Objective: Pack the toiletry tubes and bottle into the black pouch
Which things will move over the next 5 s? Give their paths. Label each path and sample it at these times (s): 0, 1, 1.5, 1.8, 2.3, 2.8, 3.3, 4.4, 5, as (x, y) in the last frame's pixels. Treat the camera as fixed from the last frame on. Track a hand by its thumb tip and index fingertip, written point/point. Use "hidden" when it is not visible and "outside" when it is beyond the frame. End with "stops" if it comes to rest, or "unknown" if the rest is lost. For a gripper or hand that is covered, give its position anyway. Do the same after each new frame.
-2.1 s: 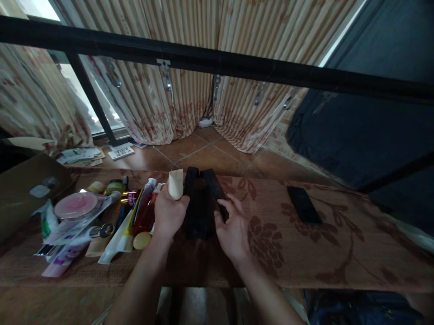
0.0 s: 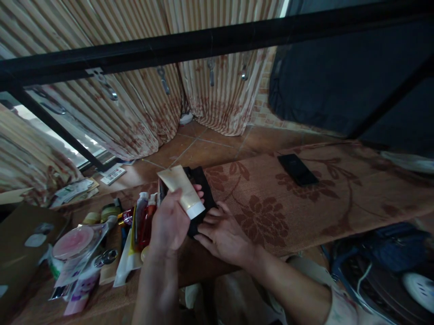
cream tube with white cap: (182, 190) (188, 203) (191, 206) (193, 206) stops
left hand: (183, 189)/(187, 184) (191, 200)/(195, 198) (188, 191)/(201, 199) (187, 190)/(202, 199) (190, 192)/(200, 197) (192, 194)/(200, 198) (196, 195)/(200, 199) (196, 192)/(202, 198) (197, 193)/(203, 196)
right hand: (195, 237)/(202, 238) (206, 210)/(211, 220) (204, 212)/(202, 217) stops

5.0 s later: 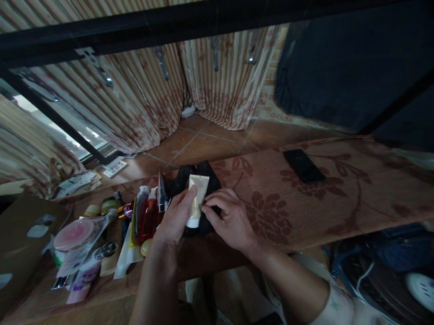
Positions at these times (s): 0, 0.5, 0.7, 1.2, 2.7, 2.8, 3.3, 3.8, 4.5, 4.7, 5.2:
black pouch: (208, 193) (201, 197) (202, 197) (197, 199) stops
left hand: (197, 188)/(204, 191) (197, 190)/(199, 189) (201, 191)/(200, 184) (210, 193)/(204, 185) (207, 193)/(204, 189) (207, 192)/(204, 189) (207, 193)/(205, 189) (207, 193)/(205, 191) (205, 189)/(207, 191) (204, 187)/(206, 194) (198, 184)/(204, 193)
right hand: (205, 207)/(204, 212) (209, 203)/(209, 190) (207, 205)/(206, 190) (210, 206)/(205, 194) (210, 204)/(205, 195) stops

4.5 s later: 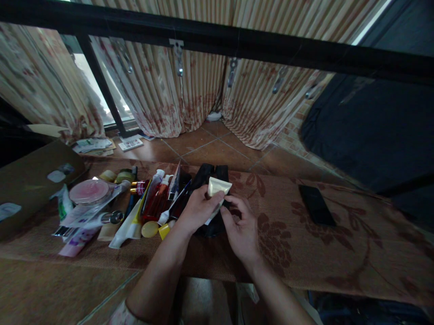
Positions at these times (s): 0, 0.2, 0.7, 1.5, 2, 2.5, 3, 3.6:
cream tube with white cap: (216, 197) (216, 198) (215, 199) (215, 200) (216, 199) (215, 197) (209, 207) (209, 207)
left hand: (226, 193)/(224, 195) (225, 190)/(222, 198) (222, 186)/(221, 195) (222, 187)/(221, 197) (221, 187)/(222, 194) (216, 197)/(215, 186) (213, 186)/(215, 175) (201, 193)/(199, 180)
right hand: (225, 209)/(223, 199) (225, 209)/(223, 200) (225, 209)/(223, 200) (225, 209)/(223, 200) (225, 209)/(223, 200) (225, 209)/(223, 200) (223, 211)/(222, 203) (197, 235)/(196, 222)

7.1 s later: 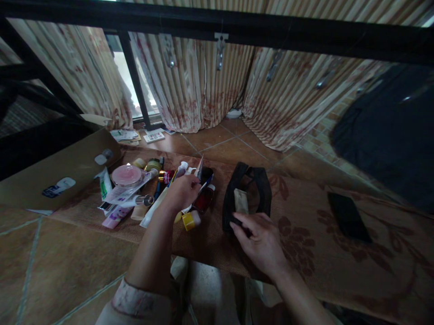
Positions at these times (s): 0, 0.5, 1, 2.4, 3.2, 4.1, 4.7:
red bottle with white cap and patterned label: (205, 198) (205, 198) (205, 198) (205, 198) hidden (218, 201) (212, 174)
blue and white toothpaste tube: (199, 191) (199, 191) (199, 191) (202, 191) (213, 191) (210, 187) (210, 187)

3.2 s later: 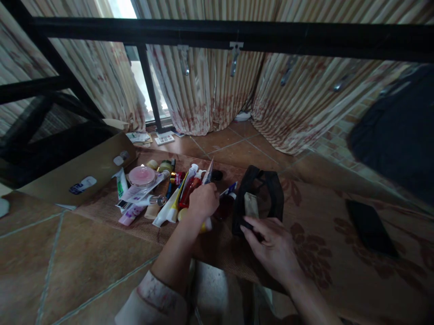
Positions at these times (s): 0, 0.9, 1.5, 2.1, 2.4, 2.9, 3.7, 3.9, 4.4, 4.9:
red bottle with white cap and patterned label: hidden (228, 204) (224, 176) (220, 175) (217, 174) stops
left hand: (215, 193)/(216, 194) (228, 211)/(226, 198) (220, 179)/(229, 172) (211, 165)/(230, 167) (209, 165)/(226, 166) (208, 164)/(224, 166) stops

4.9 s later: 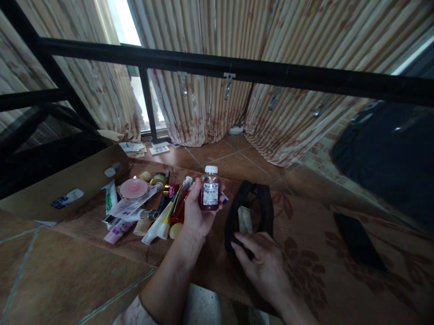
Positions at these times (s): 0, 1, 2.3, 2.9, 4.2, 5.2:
red bottle with white cap and patterned label: (210, 190) (209, 190) (208, 191) (210, 192) (212, 193) (225, 193)
left hand: (200, 180)/(216, 182) (200, 182)/(218, 184) (200, 183)/(219, 185) (202, 183)/(220, 185) (204, 182)/(216, 185) (218, 181)/(230, 183)
right hand: (235, 244)/(232, 237) (235, 244)/(231, 238) (236, 243)/(231, 238) (235, 244)/(231, 238) (229, 243)/(225, 236) (227, 232)/(220, 233)

